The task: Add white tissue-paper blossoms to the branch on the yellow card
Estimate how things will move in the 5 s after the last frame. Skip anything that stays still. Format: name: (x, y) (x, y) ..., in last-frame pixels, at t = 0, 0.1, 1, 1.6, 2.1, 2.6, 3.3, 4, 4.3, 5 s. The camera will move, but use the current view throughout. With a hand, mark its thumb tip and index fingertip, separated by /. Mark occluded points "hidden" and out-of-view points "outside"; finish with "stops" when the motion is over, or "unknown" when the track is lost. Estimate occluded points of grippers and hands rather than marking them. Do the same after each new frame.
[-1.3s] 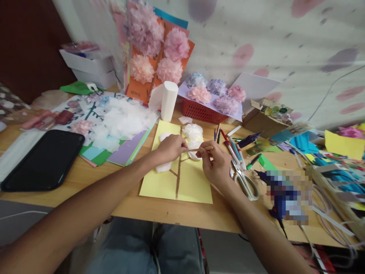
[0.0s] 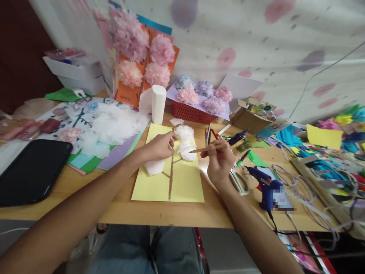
wooden craft stick: (203, 150) (201, 151) (201, 152) (177, 179) stops
blue hot glue gun: (266, 185) (266, 185) (266, 185) (266, 185) (265, 184) (294, 191) (206, 161) (199, 157) stops
left hand: (173, 152)/(177, 142) (178, 155)/(179, 143) (178, 149)/(178, 146) (178, 137)/(172, 136) (183, 152)/(180, 146) (181, 154)/(177, 153) (177, 153)/(180, 151) stops
right hand: (210, 146)/(208, 150) (208, 146)/(206, 151) (205, 155)/(203, 160) (248, 193)/(246, 186) (261, 191)/(272, 196) (284, 194)/(277, 194) (198, 167)/(200, 173) (195, 165)/(195, 164) (196, 165)/(195, 163) (195, 164)/(195, 166)

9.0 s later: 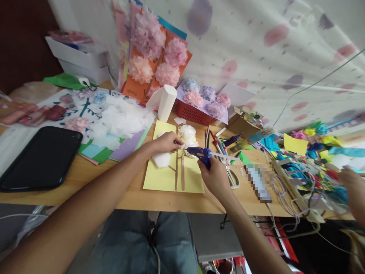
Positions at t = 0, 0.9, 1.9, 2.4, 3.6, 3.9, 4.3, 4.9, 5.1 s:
blue hot glue gun: (201, 154) (241, 161) (256, 177) (255, 178) (255, 179) (257, 179) stops
left hand: (182, 148)/(183, 149) (182, 148)/(184, 149) (185, 150)/(183, 143) (184, 150)/(183, 143) (185, 150)/(182, 142) (184, 148)/(181, 141) (188, 153)/(182, 142) (182, 163)/(184, 161) (183, 157)/(181, 156)
right hand: (202, 161)/(201, 163) (231, 163)/(228, 165) (248, 180)/(246, 186) (247, 181)/(247, 189) (244, 182)/(246, 185) (244, 182)/(247, 185) (273, 211)/(269, 212) (187, 181)/(184, 179) (183, 181)/(184, 183)

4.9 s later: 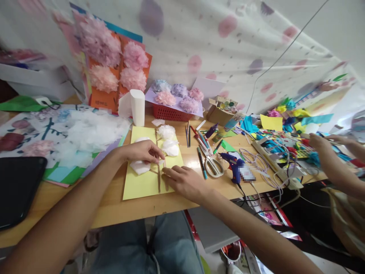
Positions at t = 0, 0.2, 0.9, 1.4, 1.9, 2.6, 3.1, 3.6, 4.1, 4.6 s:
wooden craft stick: (166, 175) (164, 169) (188, 165) (187, 167) (187, 165) (188, 155) (179, 141) (179, 142) (179, 142) (182, 141)
left hand: (161, 164)/(165, 161) (161, 158)/(161, 157) (163, 154)/(165, 155) (160, 148)/(162, 148) (161, 154)/(161, 155) (161, 149)/(163, 150) (164, 149)/(163, 150) (163, 147)/(162, 150) (162, 148)/(163, 149) (165, 147)/(165, 148)
right hand: (169, 180)/(167, 179) (165, 182)/(167, 183) (190, 171)/(186, 170) (189, 169)/(184, 170) (189, 166)/(186, 167) (188, 157)/(188, 157) (180, 141)/(180, 144) (179, 143)/(180, 145) (180, 143)/(182, 144) (182, 143)/(184, 144)

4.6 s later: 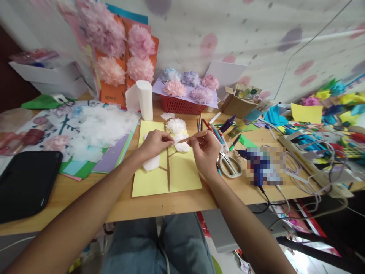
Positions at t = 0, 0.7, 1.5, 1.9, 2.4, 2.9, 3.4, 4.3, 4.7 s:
wooden craft stick: (192, 137) (190, 139) (189, 139) (190, 140) (192, 140) (191, 139) (217, 134) (194, 140) (191, 140)
left hand: (173, 143)/(174, 144) (174, 143)/(175, 145) (173, 141)/(173, 139) (172, 142)/(173, 144) (170, 139)/(171, 146) (172, 143)/(173, 144) (172, 138)/(177, 136) (173, 142)/(175, 140) (171, 141)/(174, 139)
right hand: (193, 138)/(194, 140) (191, 140)/(193, 143) (191, 140)/(192, 142) (191, 140)/(192, 142) (193, 140)/(194, 143) (192, 140)/(193, 142) (221, 133)/(221, 137) (195, 141)/(196, 143) (191, 142)/(192, 142)

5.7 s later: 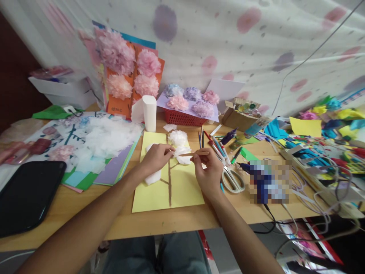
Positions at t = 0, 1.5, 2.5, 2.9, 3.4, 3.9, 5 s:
left hand: (172, 152)/(176, 152) (180, 150)/(182, 149) (177, 153)/(181, 150) (176, 152)/(181, 149) (176, 152)/(180, 150) (176, 152)/(180, 150) (171, 138)/(175, 137)

